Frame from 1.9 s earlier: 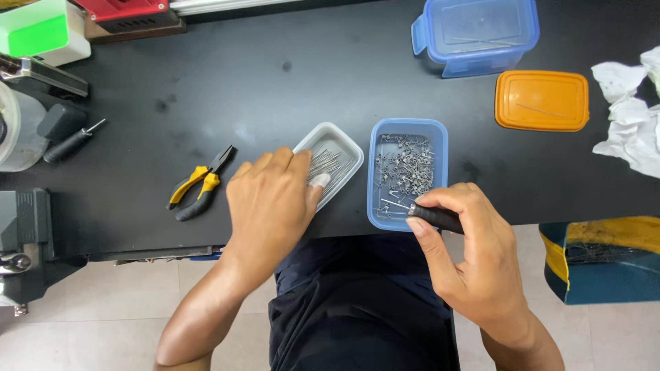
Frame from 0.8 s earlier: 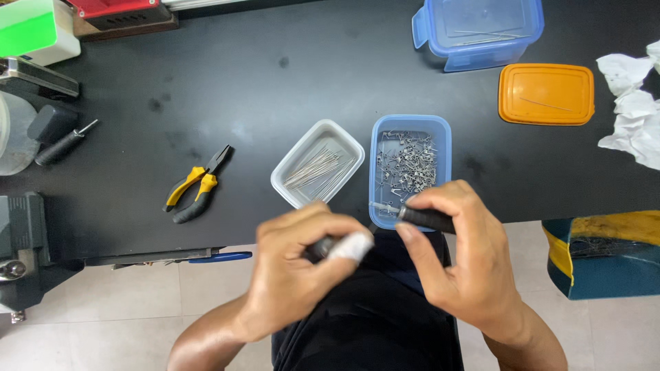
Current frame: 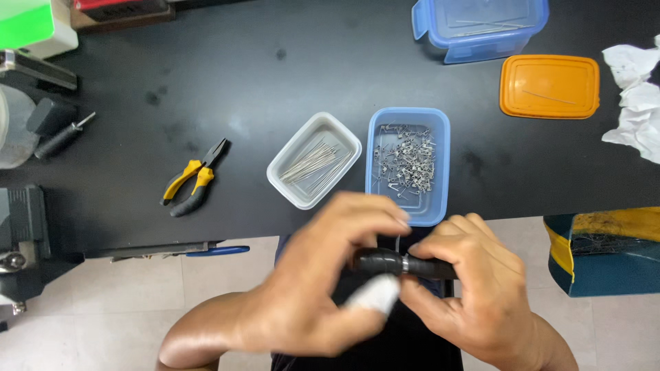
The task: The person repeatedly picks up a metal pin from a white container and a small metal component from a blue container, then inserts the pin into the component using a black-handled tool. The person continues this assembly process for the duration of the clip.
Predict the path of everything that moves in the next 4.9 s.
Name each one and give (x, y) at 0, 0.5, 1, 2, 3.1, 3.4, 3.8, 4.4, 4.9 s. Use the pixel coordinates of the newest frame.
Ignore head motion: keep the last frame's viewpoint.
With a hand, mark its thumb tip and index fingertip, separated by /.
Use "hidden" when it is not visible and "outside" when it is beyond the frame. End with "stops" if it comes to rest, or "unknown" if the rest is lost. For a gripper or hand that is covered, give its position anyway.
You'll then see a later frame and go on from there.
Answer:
black-handled tool with metal rod tip: (425, 268) (430, 293) (428, 295) (438, 311) (474, 214) (457, 213) (429, 254) (440, 277) (455, 285)
thick black cylindrical winding tool: (375, 262) (384, 290) (394, 283) (398, 309) hidden hidden (343, 268) (390, 268) (402, 281)
thin metal wire pin: (398, 245) (407, 323) (406, 309) hidden hidden hidden hidden hidden hidden
left hand: (381, 286)/(397, 231) (388, 307)/(406, 294) (387, 305)/(403, 281) (395, 320)/(412, 280) (311, 173)/(308, 159) (321, 178)/(315, 179) (385, 266)/(384, 260) (392, 293)/(410, 239) (395, 297)/(401, 272)
right hand: (399, 264)/(419, 251) (419, 298)/(393, 237) (428, 300)/(398, 253) (433, 331)/(408, 277) (457, 213)/(465, 201) (439, 215)/(448, 200) (416, 263)/(421, 238) (408, 280)/(432, 256) (424, 288)/(442, 259)

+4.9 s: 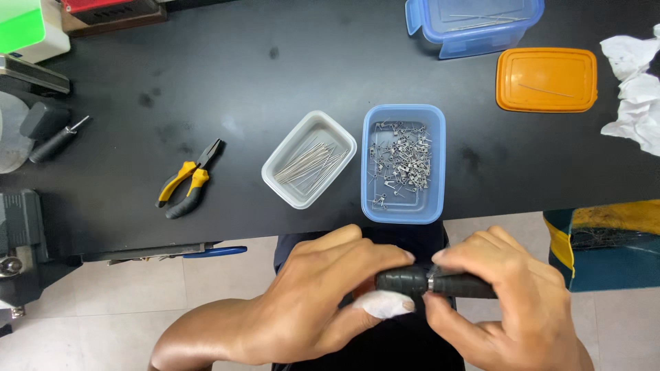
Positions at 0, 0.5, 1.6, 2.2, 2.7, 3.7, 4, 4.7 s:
black-handled tool with metal rod tip: (454, 283) (455, 294) (448, 304) (456, 311) (490, 210) (435, 206) (424, 207) (406, 237)
thick black cylindrical winding tool: (399, 280) (385, 290) (395, 306) (394, 316) (309, 191) hidden hidden (324, 248)
thin metal wire pin: hidden (406, 257) (422, 327) hidden hidden hidden hidden hidden
left hand: (392, 297)/(398, 271) (388, 312)/(389, 292) (390, 324)/(405, 290) (396, 315)/(418, 297) (327, 207)/(331, 176) (306, 168)/(301, 165) (322, 176)/(317, 169) (366, 249)/(362, 246)
right hand: (422, 287)/(440, 257) (431, 322)/(405, 294) (435, 311)/(416, 264) (443, 322)/(438, 288) (468, 215)/(476, 201) (419, 214)/(425, 194) (407, 215)/(417, 193) (391, 243)/(400, 220)

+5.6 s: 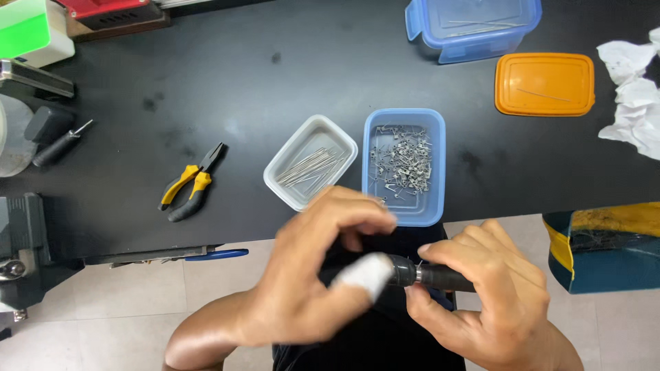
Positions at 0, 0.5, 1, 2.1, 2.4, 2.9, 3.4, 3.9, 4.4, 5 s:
black-handled tool with metal rod tip: (440, 277) (454, 285) (450, 292) (444, 294) (447, 299) (444, 296) (463, 219) (437, 214) (402, 238) (410, 263)
thick black cylindrical winding tool: (392, 270) (401, 284) (381, 292) (389, 298) (381, 293) (382, 297) (360, 278) (342, 262) (326, 248) (371, 265)
thin metal wire pin: hidden hidden (408, 259) (416, 314) (408, 282) (409, 301) hidden hidden hidden hidden
thin metal wire pin: hidden hidden hidden hidden hidden hidden hidden hidden (375, 240) (394, 282)
left hand: (382, 275)/(396, 238) (394, 301)/(405, 268) (383, 317)/(389, 290) (388, 315)/(400, 278) (393, 313)/(396, 294) (390, 308)/(403, 277) (305, 170)/(295, 165) (303, 167)/(295, 167) (367, 248)/(366, 243) (370, 292)/(392, 226)
right hand: (408, 278)/(428, 255) (427, 284)/(443, 253) (428, 319)/(404, 295) (435, 302)/(417, 259) (419, 335)/(404, 300) (429, 305)/(423, 275) (442, 222)/(453, 207) (416, 218)/(426, 201) (391, 244)/(400, 219) (386, 264)/(404, 249)

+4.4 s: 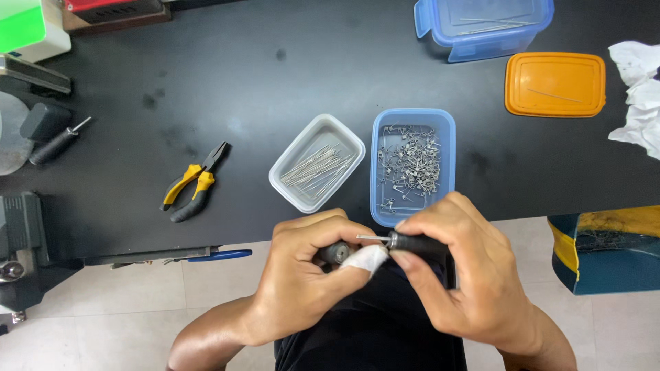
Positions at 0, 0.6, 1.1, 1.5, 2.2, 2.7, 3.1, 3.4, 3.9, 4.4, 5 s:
black-handled tool with metal rod tip: (412, 243) (420, 267) (446, 281) (443, 281) (439, 305) (439, 315) (457, 310) (453, 300) (472, 222) (435, 225) (425, 233)
thick black cylindrical winding tool: (334, 253) (383, 271) (407, 280) (408, 290) (411, 312) (401, 320) (396, 312) (392, 296) hidden hidden (326, 256)
thin metal wire pin: (385, 244) (405, 288) (426, 333) (402, 252) hidden hidden (423, 315) (418, 304) hidden hidden hidden
left hand: (376, 252)/(375, 247) (381, 299)/(404, 231) (383, 297)/(401, 272) (379, 292)/(381, 286) (393, 320)/(410, 284) (391, 328)/(411, 293) (402, 330)/(419, 289) (395, 313)/(408, 277) (309, 175)/(301, 171) (333, 182)/(326, 175) (371, 246)/(369, 243)
right hand: (402, 249)/(410, 223) (394, 268)/(413, 253) (429, 290)/(420, 228) (422, 306)/(398, 276) (439, 310)/(406, 261) (436, 323)/(408, 276) (441, 320)/(438, 284) (446, 307)/(435, 278) (454, 224)/(460, 210) (416, 232)/(427, 210) (408, 241)/(423, 214)

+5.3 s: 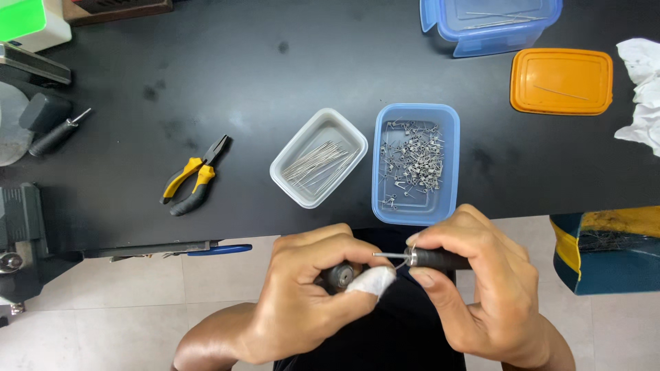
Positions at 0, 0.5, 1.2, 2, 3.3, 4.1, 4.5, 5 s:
black-handled tool with metal rod tip: (433, 259) (423, 277) (438, 293) (441, 315) (460, 311) (463, 215) (445, 216) (428, 229)
thick black cylindrical winding tool: (338, 276) (383, 278) (396, 292) (398, 308) (406, 321) hidden hidden (332, 245)
thin metal wire pin: (401, 265) (410, 292) (424, 337) hidden (433, 300) hidden hidden hidden
left hand: (385, 271)/(384, 265) (384, 298)/(410, 241) (391, 307)/(414, 306) (394, 329)/(398, 301) (397, 306)/(424, 305) (313, 177)/(313, 173) (322, 169)/(308, 160) (374, 237)/(372, 236)
right hand: (421, 266)/(423, 240) (393, 278)/(417, 261) (426, 299)/(401, 235) (432, 338)/(419, 287) (451, 324)/(438, 290) (443, 221)/(453, 204) (427, 223)/(434, 201) (410, 238)/(428, 209)

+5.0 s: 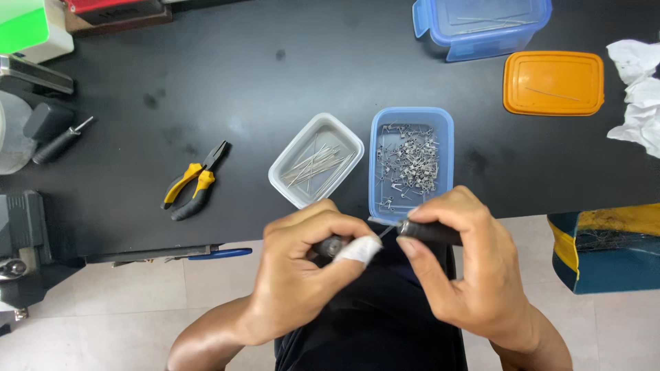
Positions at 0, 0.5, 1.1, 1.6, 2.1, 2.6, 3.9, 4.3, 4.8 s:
black-handled tool with metal rod tip: (424, 231) (429, 272) (445, 276) (437, 286) (427, 297) (444, 301) (489, 215) (457, 213) (429, 256)
thick black cylindrical winding tool: (330, 247) (347, 277) (395, 273) (378, 283) (384, 289) (391, 296) hidden (308, 206) (348, 271)
thin metal wire pin: (387, 231) (399, 276) (422, 244) (401, 252) (412, 266) (422, 312) hidden hidden hidden
left hand: (371, 239)/(369, 238) (385, 283)/(384, 274) (384, 281)/(382, 270) (382, 302)/(386, 280) (383, 301)/(384, 289) (386, 312)/(393, 284) (319, 186)/(315, 160) (332, 185)/(325, 184) (392, 272)/(388, 267)
right hand: (406, 239)/(424, 210) (407, 283)/(414, 258) (421, 273)/(434, 257) (424, 306)/(400, 281) (425, 311)/(410, 279) (433, 314)/(418, 278) (470, 216)/(479, 204) (436, 218)/(446, 200) (417, 265)/(419, 240)

